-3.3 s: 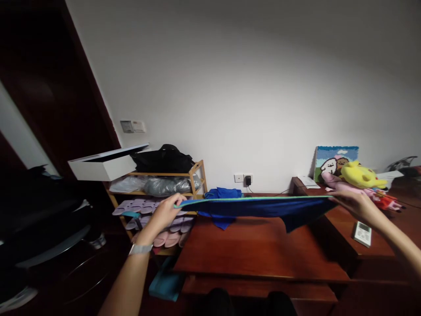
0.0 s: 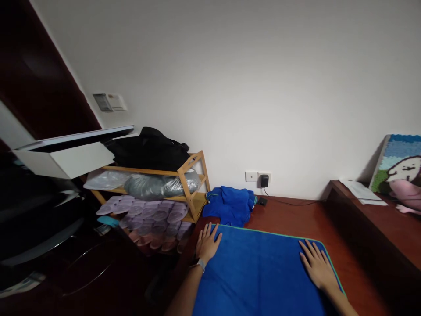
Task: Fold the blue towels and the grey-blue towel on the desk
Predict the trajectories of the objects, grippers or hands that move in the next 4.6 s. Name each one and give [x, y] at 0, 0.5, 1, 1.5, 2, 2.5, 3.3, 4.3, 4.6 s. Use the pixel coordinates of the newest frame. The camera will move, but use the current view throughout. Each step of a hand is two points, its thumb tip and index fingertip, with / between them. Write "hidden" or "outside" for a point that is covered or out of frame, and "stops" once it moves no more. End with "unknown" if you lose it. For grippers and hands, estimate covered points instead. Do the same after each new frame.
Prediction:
left hand: [221, 234]/[218, 224] [207, 299]/[211, 277] outside/[204, 301] [220, 245]/[220, 232] [240, 245]/[239, 232] [234, 246]/[234, 234] [239, 257]/[237, 241] [234, 305]/[235, 278] [227, 307]/[225, 280]
right hand: [302, 256]/[301, 242] outside/[307, 295] unknown

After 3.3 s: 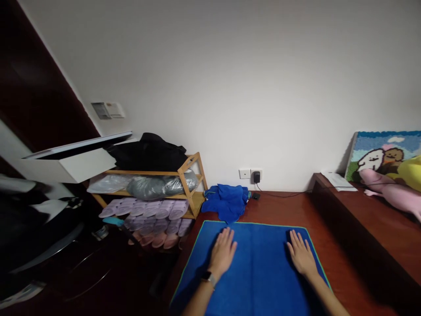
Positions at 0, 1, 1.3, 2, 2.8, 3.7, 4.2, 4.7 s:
left hand: [235, 244]/[233, 231] [232, 281]/[232, 260] [226, 284]/[223, 264] [241, 266]/[240, 249] [200, 265]/[198, 249] [236, 210]/[233, 208] [218, 226]/[216, 217] [251, 243]/[251, 231]
right hand: [287, 246]/[289, 234] [290, 288]/[292, 267] [291, 288]/[291, 267] [305, 301]/[301, 279] [298, 242]/[300, 232] [298, 240]/[300, 230] stops

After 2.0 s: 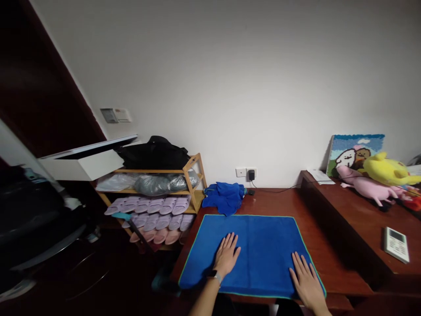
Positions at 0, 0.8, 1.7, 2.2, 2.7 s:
left hand: [238, 249]/[237, 236] [203, 251]/[200, 239] [233, 205]/[230, 204] [217, 219]/[215, 212] [247, 231]/[247, 221]
right hand: [291, 273]/[289, 258] [286, 229]/[289, 221] stops

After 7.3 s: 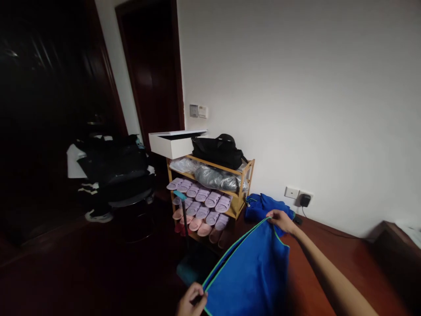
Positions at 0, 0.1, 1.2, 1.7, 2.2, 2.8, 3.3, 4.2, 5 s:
blue towel with green trim: [253, 272] [245, 273] [343, 310] outside [307, 292] [295, 284] [300, 287] stops
left hand: [208, 290]/[201, 300] [208, 282]/[201, 286] [299, 272]/[284, 258] [311, 264]/[296, 251] [296, 248]/[296, 248] outside/[292, 298] [294, 283]/[292, 266] [322, 270]/[323, 257] [300, 244]/[296, 234]
right hand: [267, 219]/[267, 218] [292, 224]/[293, 223] outside outside [364, 282]/[356, 274] [341, 295]/[333, 277] [334, 280]/[337, 270] [334, 268]/[337, 259] [329, 260]/[331, 252]

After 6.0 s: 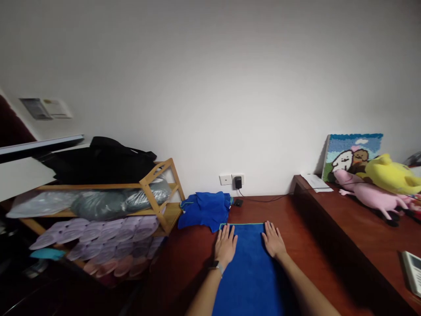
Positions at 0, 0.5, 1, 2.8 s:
left hand: [239, 237]/[236, 227] [244, 263]/[240, 247] [268, 294]/[266, 271] [177, 277]/[181, 264]
right hand: [264, 234]/[267, 224] [269, 255]/[271, 241] [273, 285]/[275, 265] [247, 258]/[244, 244]

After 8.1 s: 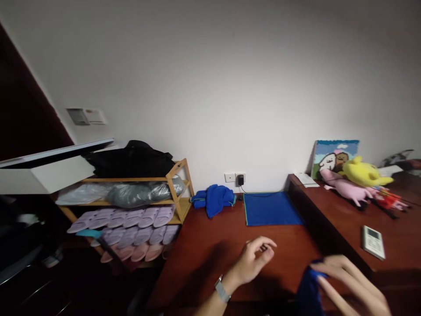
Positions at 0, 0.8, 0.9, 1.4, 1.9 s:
plain blue towel: [309, 290] outside outside outside outside
left hand: [270, 248]/[272, 246] [294, 299]/[286, 262] [292, 295]/[288, 264] [245, 280]/[234, 273] [225, 239]/[219, 222]
right hand: [318, 281]/[312, 272] [306, 289]/[302, 276] [316, 294]/[309, 278] [397, 273]/[373, 252] [414, 263]/[390, 247]

